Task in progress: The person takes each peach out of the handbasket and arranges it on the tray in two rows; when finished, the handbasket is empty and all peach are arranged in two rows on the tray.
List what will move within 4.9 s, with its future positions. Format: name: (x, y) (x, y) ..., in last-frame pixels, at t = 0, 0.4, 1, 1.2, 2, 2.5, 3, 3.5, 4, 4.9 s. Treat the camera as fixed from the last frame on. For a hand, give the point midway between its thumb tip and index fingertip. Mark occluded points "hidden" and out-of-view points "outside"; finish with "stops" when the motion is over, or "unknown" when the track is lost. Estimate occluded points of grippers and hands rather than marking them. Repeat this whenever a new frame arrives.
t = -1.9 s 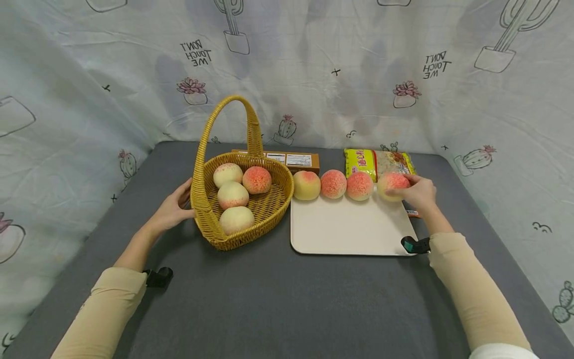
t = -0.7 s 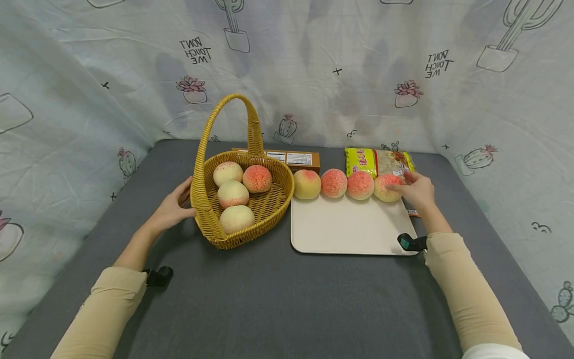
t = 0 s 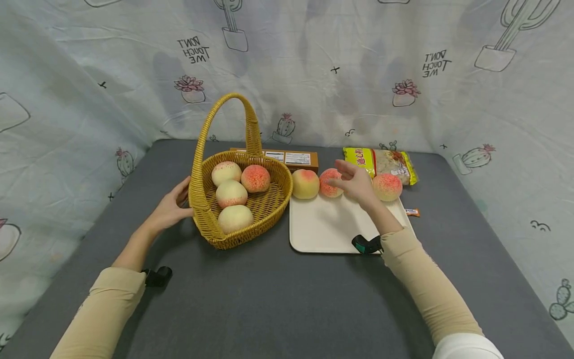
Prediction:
pink and yellow peach: (235, 219) (235, 219) (235, 219) (233, 220) (232, 219) (232, 220) (233, 219) (234, 219) (231, 211) (296, 191)
right hand: (330, 170) (284, 183) (234, 206) (228, 214) (224, 218) (226, 217) (227, 215) (224, 216) (225, 212) (299, 190)

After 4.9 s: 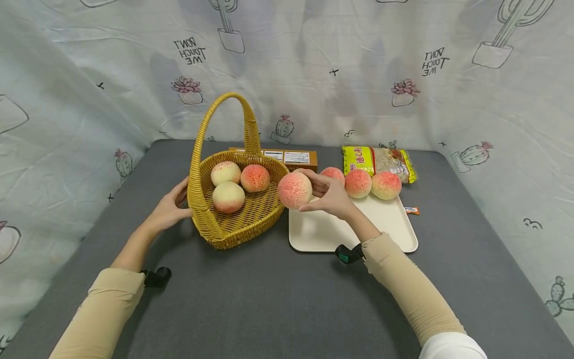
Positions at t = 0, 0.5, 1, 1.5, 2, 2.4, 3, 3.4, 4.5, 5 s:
pink and yellow peach: (295, 190) (311, 201) (307, 215) (308, 214) (309, 214) (303, 216) (296, 216) stops
pink and yellow peach: (229, 197) (229, 197) (229, 197) (229, 197) (229, 197) (229, 197) (229, 197) (229, 197) (233, 198) (244, 201)
right hand: (298, 189) (314, 201) (308, 214) (311, 210) (311, 211) (305, 213) (279, 179) (238, 188) (224, 201) (236, 203)

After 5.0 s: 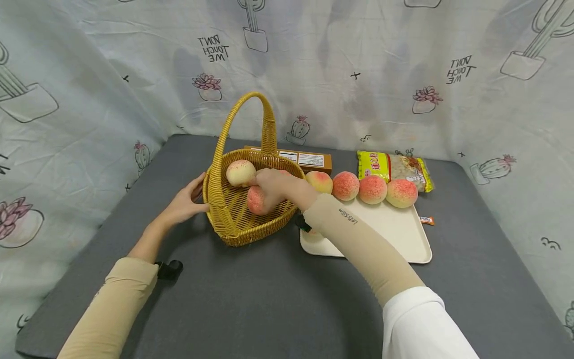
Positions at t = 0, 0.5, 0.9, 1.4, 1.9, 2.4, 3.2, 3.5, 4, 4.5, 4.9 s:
pink and yellow peach: (261, 199) (286, 181) (332, 186) (357, 211) (351, 222) stops
pink and yellow peach: (283, 174) (283, 174) (283, 174) (283, 174) (283, 174) (283, 174) (283, 174) (283, 174) (283, 174) (283, 185) (276, 181)
right hand: (251, 201) (283, 177) (331, 182) (355, 209) (350, 220) (349, 221) (349, 204) (329, 187) (285, 174) (272, 183) (268, 182)

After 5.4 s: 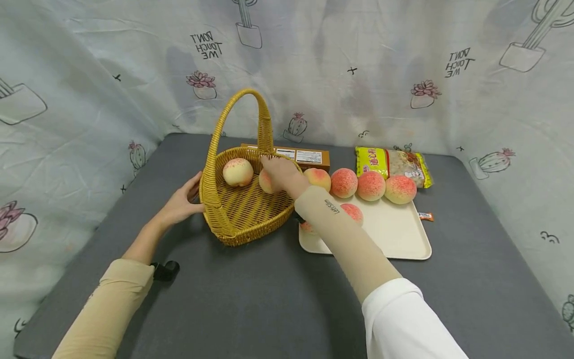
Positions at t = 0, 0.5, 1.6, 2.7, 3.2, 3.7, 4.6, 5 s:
pink and yellow peach: (271, 179) (279, 161) (385, 210) (380, 226) stops
right hand: (262, 174) (277, 159) (383, 208) (380, 217) (380, 210) (347, 186) (252, 164) (241, 158)

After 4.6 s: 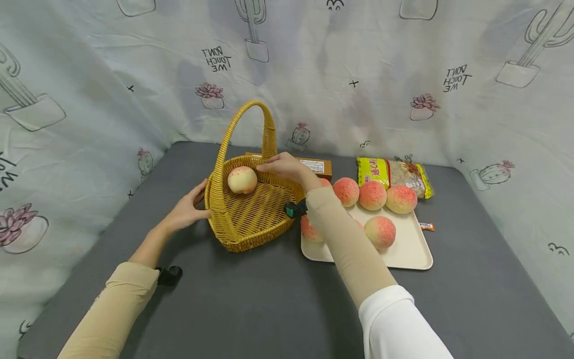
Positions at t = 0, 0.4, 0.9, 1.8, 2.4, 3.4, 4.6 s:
pink and yellow peach: (242, 181) (242, 181) (240, 180) (237, 185) (259, 169) (379, 212) (421, 228)
right hand: (257, 170) (246, 164) (239, 173) (234, 177) (258, 165) (385, 208) (428, 226)

